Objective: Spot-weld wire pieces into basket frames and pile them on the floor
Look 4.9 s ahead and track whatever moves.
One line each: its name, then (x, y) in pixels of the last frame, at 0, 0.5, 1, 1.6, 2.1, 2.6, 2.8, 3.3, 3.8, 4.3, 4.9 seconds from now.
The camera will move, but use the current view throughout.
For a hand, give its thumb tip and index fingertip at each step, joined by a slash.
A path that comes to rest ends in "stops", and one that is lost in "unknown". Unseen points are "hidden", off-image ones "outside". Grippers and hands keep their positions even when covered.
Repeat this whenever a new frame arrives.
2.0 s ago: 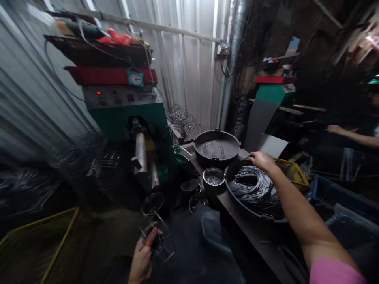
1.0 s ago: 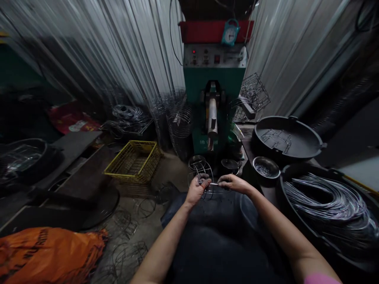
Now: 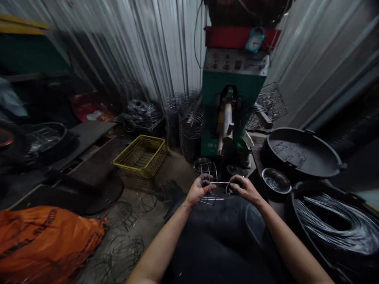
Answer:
round wire basket frame: (208, 182) (201, 176) (208, 186) (207, 187) (204, 180) (212, 169) (214, 167) (213, 165) stops
U-shaped wire piece: (221, 183) (221, 184) (218, 187) (220, 192) (233, 171) (227, 168) (228, 165) (227, 162) (229, 160) stops
left hand: (215, 185)/(212, 178) (207, 178)/(205, 175) (209, 179)/(211, 175) (215, 188)/(210, 181) (210, 180)/(206, 174) (219, 170)/(216, 164) (220, 167)/(217, 162) (220, 165)/(216, 161) (221, 162)/(217, 158) stops
right hand: (231, 184)/(230, 184) (236, 185)/(232, 184) (224, 188)/(226, 190) (224, 190)/(226, 193) (249, 168)/(247, 168) (233, 165)/(232, 166) (234, 162)/(233, 163) (233, 159)/(232, 161) (233, 156)/(233, 159) (233, 155)/(232, 157) (227, 165)/(225, 161)

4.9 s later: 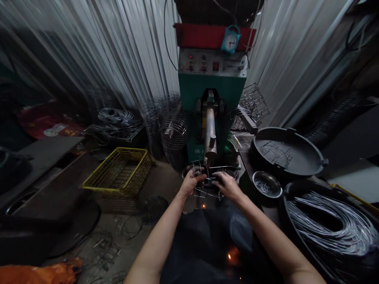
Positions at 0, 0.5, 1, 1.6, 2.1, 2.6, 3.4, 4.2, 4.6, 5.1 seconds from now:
round wire basket frame: (200, 180) (200, 183) (200, 181) (201, 177) (201, 177) (200, 181) (201, 228) (202, 232) (204, 236) (206, 237)
U-shaped wire piece: (218, 171) (217, 170) (217, 170) (218, 167) (218, 167) (221, 170) (224, 191) (202, 189) (216, 196) (227, 200)
left hand: (207, 176)/(203, 170) (202, 170)/(201, 169) (202, 167)/(201, 166) (203, 163)/(202, 164) (203, 163)/(202, 164) (202, 166)/(202, 166) (181, 212)/(186, 209) (187, 210)/(193, 210) (190, 211)/(195, 213) (186, 228)/(192, 229)
right hand: (215, 179)/(212, 174) (222, 176)/(219, 176) (222, 172)/(219, 172) (222, 168)/(220, 169) (222, 168)/(220, 169) (231, 172)/(231, 164) (232, 208)/(225, 208) (213, 249)/(207, 234) (207, 247)/(204, 235) (215, 210)/(216, 213)

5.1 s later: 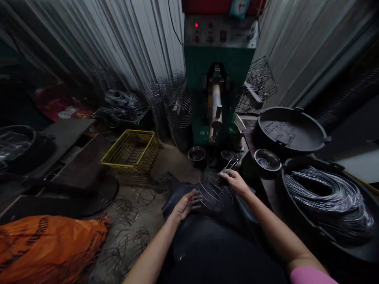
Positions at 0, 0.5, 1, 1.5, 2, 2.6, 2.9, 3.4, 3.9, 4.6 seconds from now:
round wire basket frame: (212, 192) (212, 191) (212, 182) (211, 167) (209, 154) (211, 154) (209, 151) (209, 148) stops
U-shaped wire piece: (230, 165) (230, 166) (231, 162) (230, 151) (227, 136) (228, 138) (226, 134) (225, 131) stops
left hand: (194, 188)/(200, 191) (218, 198)/(216, 189) (218, 187)/(215, 183) (220, 172)/(216, 172) (217, 160)/(214, 160) (218, 158)/(214, 159) (218, 154)/(214, 156) (217, 150)/(214, 152) stops
right hand: (220, 172)/(220, 176) (227, 165)/(227, 169) (226, 163)/(227, 165) (224, 153)/(226, 156) (220, 140)/(223, 143) (222, 140)/(223, 144) (220, 137)/(222, 140) (219, 133)/(221, 137) stops

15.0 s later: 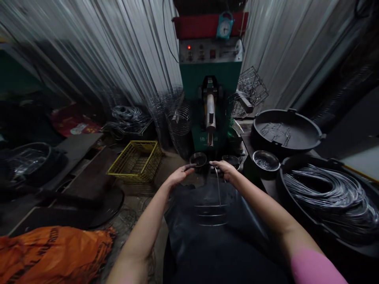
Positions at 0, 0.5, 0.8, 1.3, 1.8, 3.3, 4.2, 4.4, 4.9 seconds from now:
round wire basket frame: (210, 212) (210, 210) (211, 211) (212, 208) (205, 210) (208, 224) (211, 219) (214, 207) (214, 192)
U-shaped wire piece: (210, 165) (212, 172) (212, 174) (213, 171) (211, 154) (203, 170) (206, 166) (210, 155) (210, 145)
left hand: (195, 170)/(197, 166) (202, 209)/(202, 210) (201, 210)/(200, 213) (203, 209)/(202, 212) (196, 159)/(199, 152) (194, 176)/(199, 169) (197, 172)/(205, 168) (202, 160)/(208, 158) (204, 149)/(207, 149)
right hand: (209, 162)/(212, 165) (214, 164)/(209, 169) (213, 170)/(206, 174) (211, 168)/(210, 173) (223, 161)/(214, 163) (216, 174)/(210, 169) (217, 171)/(210, 166) (220, 160)/(213, 155) (219, 149)/(214, 146)

